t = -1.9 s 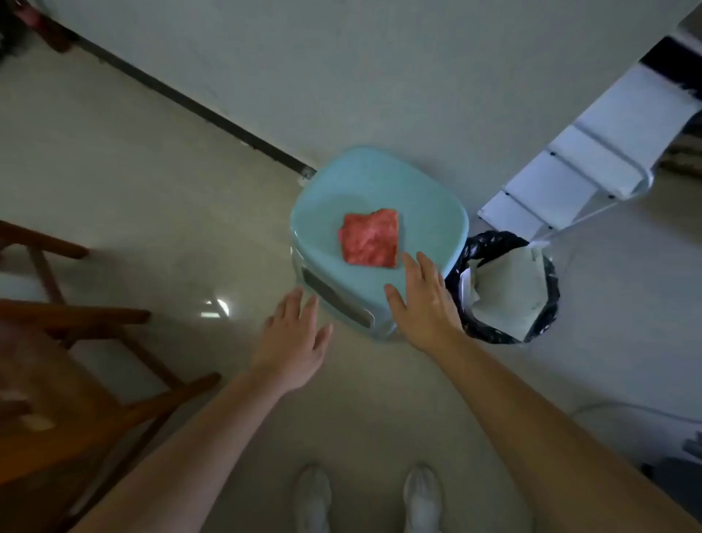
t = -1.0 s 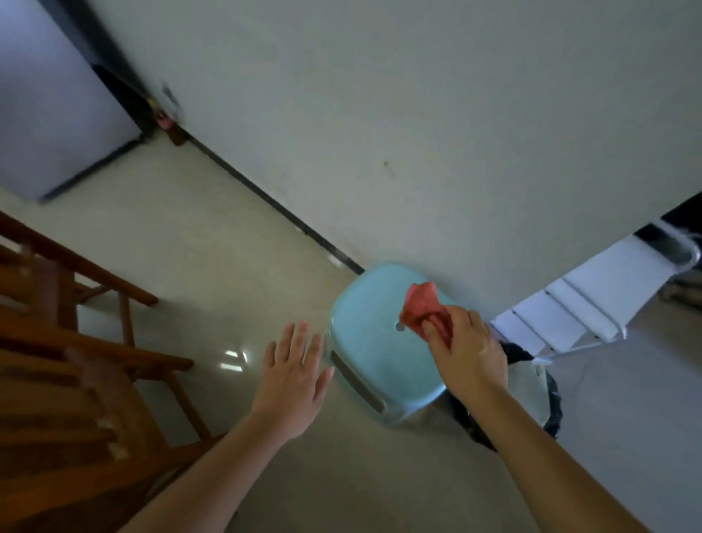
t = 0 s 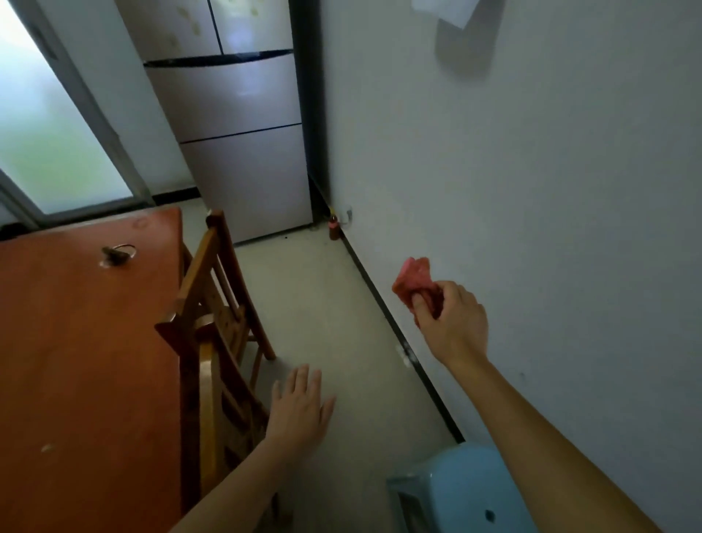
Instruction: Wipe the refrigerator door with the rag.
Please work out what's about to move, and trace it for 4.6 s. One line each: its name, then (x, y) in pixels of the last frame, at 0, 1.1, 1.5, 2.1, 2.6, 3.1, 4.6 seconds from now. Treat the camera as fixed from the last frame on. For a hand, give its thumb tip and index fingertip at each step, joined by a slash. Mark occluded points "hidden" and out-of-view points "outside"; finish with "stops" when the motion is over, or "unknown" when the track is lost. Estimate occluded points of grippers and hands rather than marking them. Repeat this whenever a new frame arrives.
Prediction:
red cloth rag: (417, 286) (319, 140) (284, 92) (254, 47) (258, 10) outside outside
left hand: (336, 389)/(317, 364) (294, 203)/(279, 212) (263, 164)/(253, 162) (238, 91)/(227, 99) (237, 60)/(229, 42) (230, 67)/(227, 45) (231, 69)/(228, 47)
right hand: (417, 297)/(432, 292) (320, 143)/(328, 144) (283, 96)/(292, 97) (253, 50)/(260, 50) (256, 15)/(264, 2) outside outside

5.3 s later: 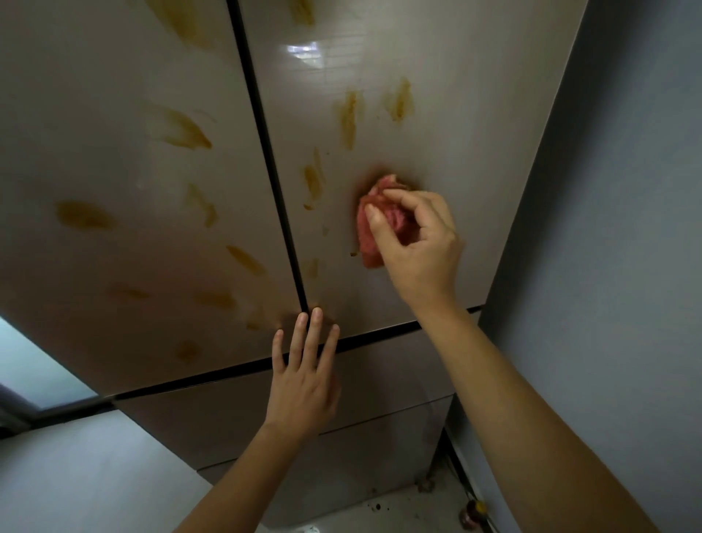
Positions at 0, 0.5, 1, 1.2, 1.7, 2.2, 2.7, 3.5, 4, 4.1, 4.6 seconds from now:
red cloth rag: (383, 220) (359, 236) (328, 238) (322, 265) (310, 231) (313, 159) (338, 168) (340, 195) (325, 182) (341, 224) (363, 116)
left hand: (329, 382)/(328, 327) (322, 383)/(320, 327) (314, 387)/(300, 331) (310, 386)/(300, 330) (307, 387)/(301, 331) (318, 373)/(300, 330) (344, 332)/(318, 288) (340, 326)/(324, 280) stops
right hand: (376, 212)/(391, 196) (352, 232)/(365, 217) (319, 242)/(326, 230) (310, 271)/(319, 263) (303, 229)/(312, 215) (307, 158)/(322, 132) (334, 166)/(346, 141) (342, 198)/(344, 177) (320, 201)/(318, 187) (335, 242)/(329, 236) (365, 98)/(379, 68)

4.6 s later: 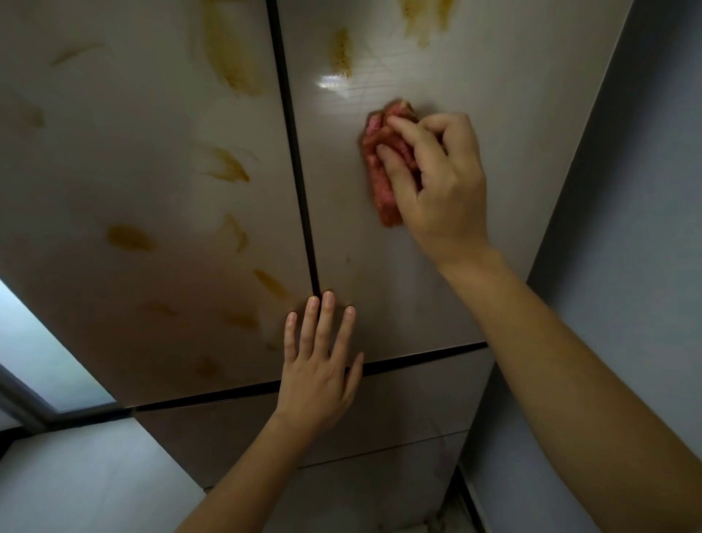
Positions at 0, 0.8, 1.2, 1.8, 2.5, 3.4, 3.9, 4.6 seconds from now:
red cloth rag: (391, 157) (384, 277) (438, 122) (424, 141) (340, 79) outside outside outside
left hand: (356, 353)/(343, 306) (356, 354)/(343, 306) (373, 296)/(353, 247) (373, 281)/(352, 230) (369, 242)/(337, 178) stops
right hand: (393, 142)/(408, 115) (385, 294)/(372, 284) (437, 127)/(458, 91) (425, 142)/(440, 107) (337, 93)/(334, 55) outside outside outside

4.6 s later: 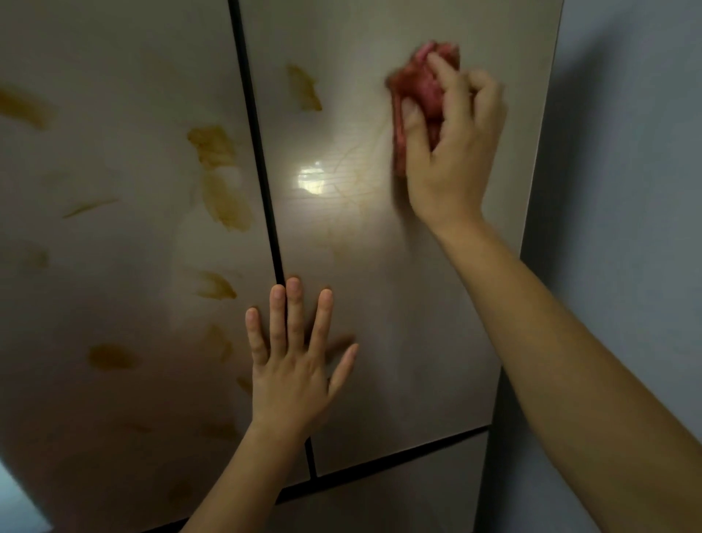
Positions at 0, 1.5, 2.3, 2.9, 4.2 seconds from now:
red cloth rag: (420, 97) (328, 176) (371, 179) (217, 269) (231, 401)
left hand: (351, 340)/(321, 286) (349, 342)/(321, 289) (345, 339)/(320, 287) (187, 377)/(127, 332) (120, 386)/(31, 356)
right hand: (416, 98)/(439, 62) (324, 183)/(327, 158) (375, 199)/(379, 162) (221, 289)/(212, 262) (236, 413)/(223, 399)

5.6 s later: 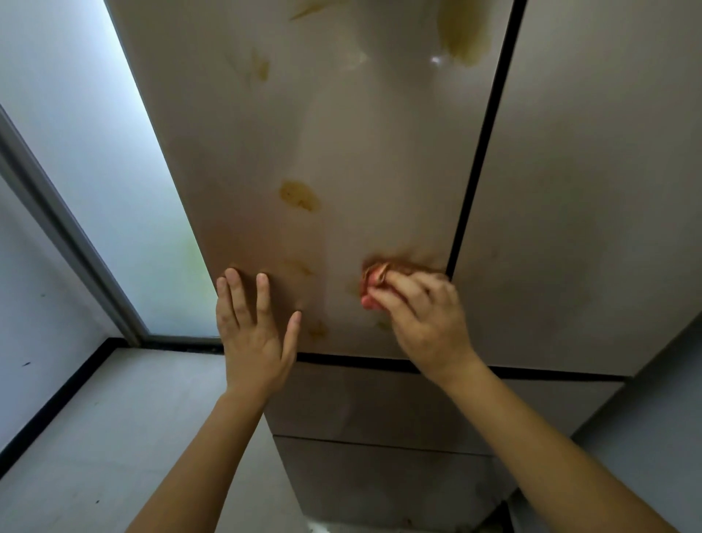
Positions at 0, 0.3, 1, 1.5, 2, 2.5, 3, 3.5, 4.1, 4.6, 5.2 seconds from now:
red cloth rag: (378, 284) (373, 319) (326, 291) (326, 294) (295, 264) (297, 238) (292, 248) (273, 207) (274, 137) (297, 98) outside
left hand: (295, 311)/(256, 270) (296, 312)/(256, 270) (271, 319)/(256, 277) (274, 318)/(256, 280) (261, 314)/(247, 280) (251, 293)/(231, 256) (264, 283)/(230, 232) (265, 284)/(231, 232) (252, 256)/(229, 223) (259, 172)/(204, 107) (253, 169)/(201, 105)
right hand: (380, 297)/(377, 283) (384, 326)/(369, 314) (341, 302)/(322, 287) (339, 306)/(322, 291) (317, 273)/(291, 262) (315, 239)/(293, 231) (303, 261)/(282, 253) (289, 210)/(268, 204) (288, 145)/(275, 137) (311, 105)/(301, 97) outside

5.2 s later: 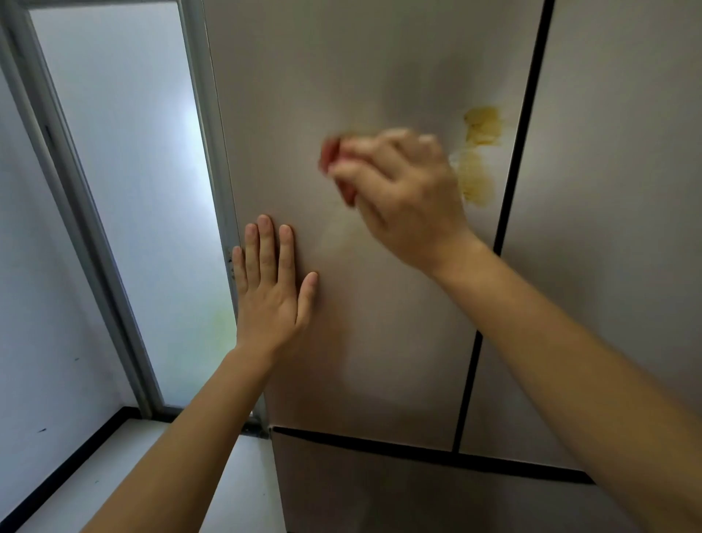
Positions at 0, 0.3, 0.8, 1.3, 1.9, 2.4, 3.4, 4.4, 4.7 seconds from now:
red cloth rag: (340, 166) (339, 178) (357, 288) (438, 242) (488, 125) (438, 237) (392, 392) (503, 407) (540, 386)
left hand: (308, 269)/(277, 224) (300, 292)/(277, 249) (305, 314)/(275, 270) (338, 282)/(305, 240) (379, 257)/(352, 210) (378, 258)/(352, 211) (332, 312)/(304, 273) (436, 346)/(411, 298) (437, 345)/(412, 298)
right hand: (355, 170)/(337, 161) (361, 201)/(335, 174) (378, 300)/(352, 288) (458, 255)/(435, 236) (507, 151)/(493, 111) (459, 254)/(443, 232) (404, 417)/(382, 405) (505, 426)/(514, 409) (522, 397)/(550, 383)

